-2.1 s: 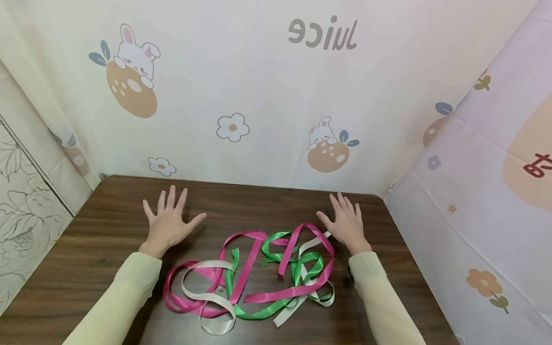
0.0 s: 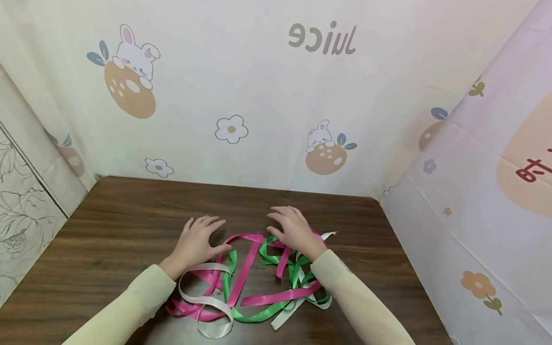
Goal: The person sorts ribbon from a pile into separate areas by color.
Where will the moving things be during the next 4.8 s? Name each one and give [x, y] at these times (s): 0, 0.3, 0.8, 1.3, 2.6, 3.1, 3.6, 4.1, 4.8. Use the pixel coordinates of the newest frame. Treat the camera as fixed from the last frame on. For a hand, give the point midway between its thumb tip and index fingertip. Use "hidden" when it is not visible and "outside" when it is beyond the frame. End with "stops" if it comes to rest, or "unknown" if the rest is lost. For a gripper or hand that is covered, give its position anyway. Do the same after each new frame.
pink satin ribbon: [220, 258] [220, 258] [220, 258] [227, 239] [229, 222] [236, 215] [241, 210] [246, 208] [252, 205]
left hand: [234, 236] [235, 240] [235, 245] [233, 247] [225, 226] [221, 219] [214, 217] [205, 215] [191, 210]
right hand: [275, 224] [271, 228] [265, 236] [262, 239] [275, 223] [287, 215] [305, 208] [323, 206] [346, 205]

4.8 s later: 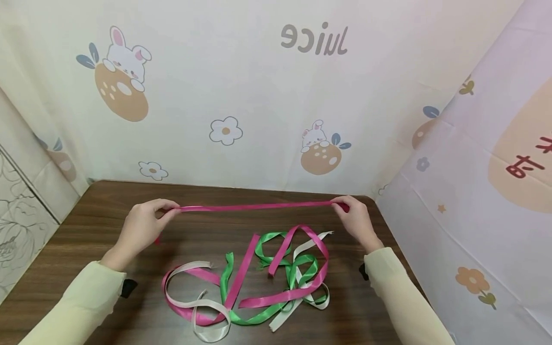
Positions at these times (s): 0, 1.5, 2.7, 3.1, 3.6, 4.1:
pink satin ribbon: [246, 207] [248, 196] stops
left hand: [186, 212] [176, 193] [181, 195] [179, 195] [172, 191] [177, 185]
right hand: [341, 204] [343, 201] [336, 202] [336, 203] [342, 200] [346, 194]

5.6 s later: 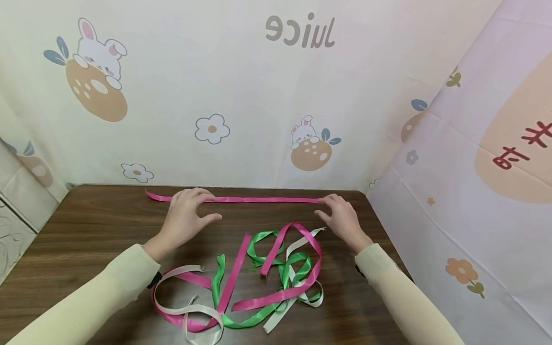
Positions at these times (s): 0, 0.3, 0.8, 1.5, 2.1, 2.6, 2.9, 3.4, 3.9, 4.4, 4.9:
pink satin ribbon: [319, 259] [319, 259] [319, 259] [319, 259] [319, 258] [320, 257] [321, 254] [324, 251] [309, 230] [296, 226] [277, 221]
left hand: [226, 211] [239, 221] [256, 244] [272, 271] [273, 274] [271, 264] [266, 251] [250, 226] [233, 218] [216, 213] [194, 201]
right hand: [325, 208] [325, 213] [321, 218] [313, 224] [310, 229] stops

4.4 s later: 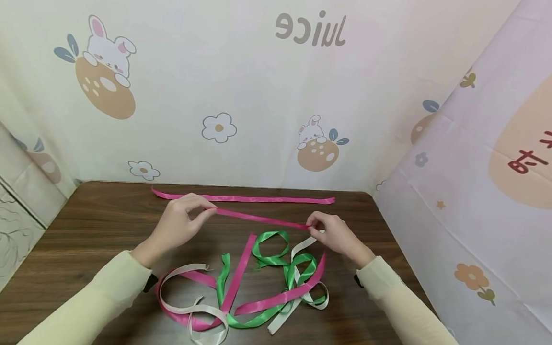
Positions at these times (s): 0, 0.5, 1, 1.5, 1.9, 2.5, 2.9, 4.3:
pink satin ribbon: [303, 227] [283, 221] [263, 216] [251, 213] [246, 209] [244, 207] stops
left hand: [223, 213] [200, 200] [176, 196] [162, 196] [153, 192] [151, 196] [154, 199] [158, 202]
right hand: [317, 230] [318, 230] [324, 230] [332, 226] [341, 223] [351, 217] [352, 212] [349, 208]

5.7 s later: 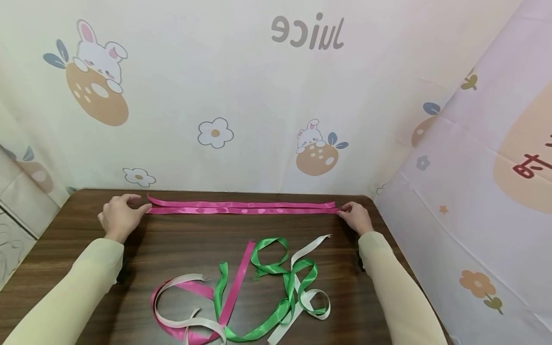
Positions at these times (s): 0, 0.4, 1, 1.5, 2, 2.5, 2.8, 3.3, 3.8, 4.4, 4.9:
left hand: [151, 203] [161, 203] [177, 211] [189, 225] [198, 245] [210, 269] [217, 281] [225, 299] [231, 311] [230, 317] [232, 319]
right hand: [350, 212] [348, 211] [336, 211] [318, 222] [299, 236] [284, 250] [273, 265] [261, 277] [253, 278] [251, 280] [243, 294]

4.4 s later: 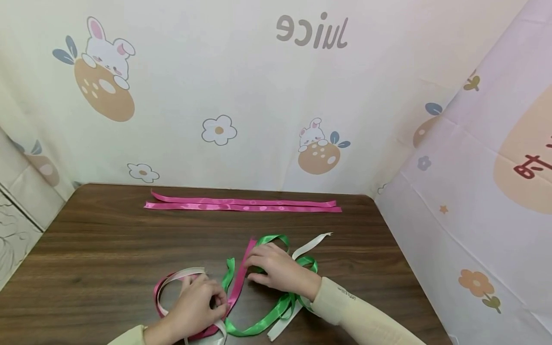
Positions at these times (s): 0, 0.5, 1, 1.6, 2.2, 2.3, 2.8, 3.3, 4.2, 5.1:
pink satin ribbon: [204, 333] [208, 329] [212, 314] [216, 299] [219, 283] [221, 279] [234, 262] [243, 245] [243, 218] [244, 213]
left hand: [231, 312] [233, 313] [230, 310] [229, 301] [220, 295] [218, 293] [206, 281] [190, 266] [166, 220] [170, 208]
right hand: [253, 276] [244, 289] [249, 293] [271, 267] [301, 244] [305, 242] [322, 234] [334, 227] [343, 217] [339, 215]

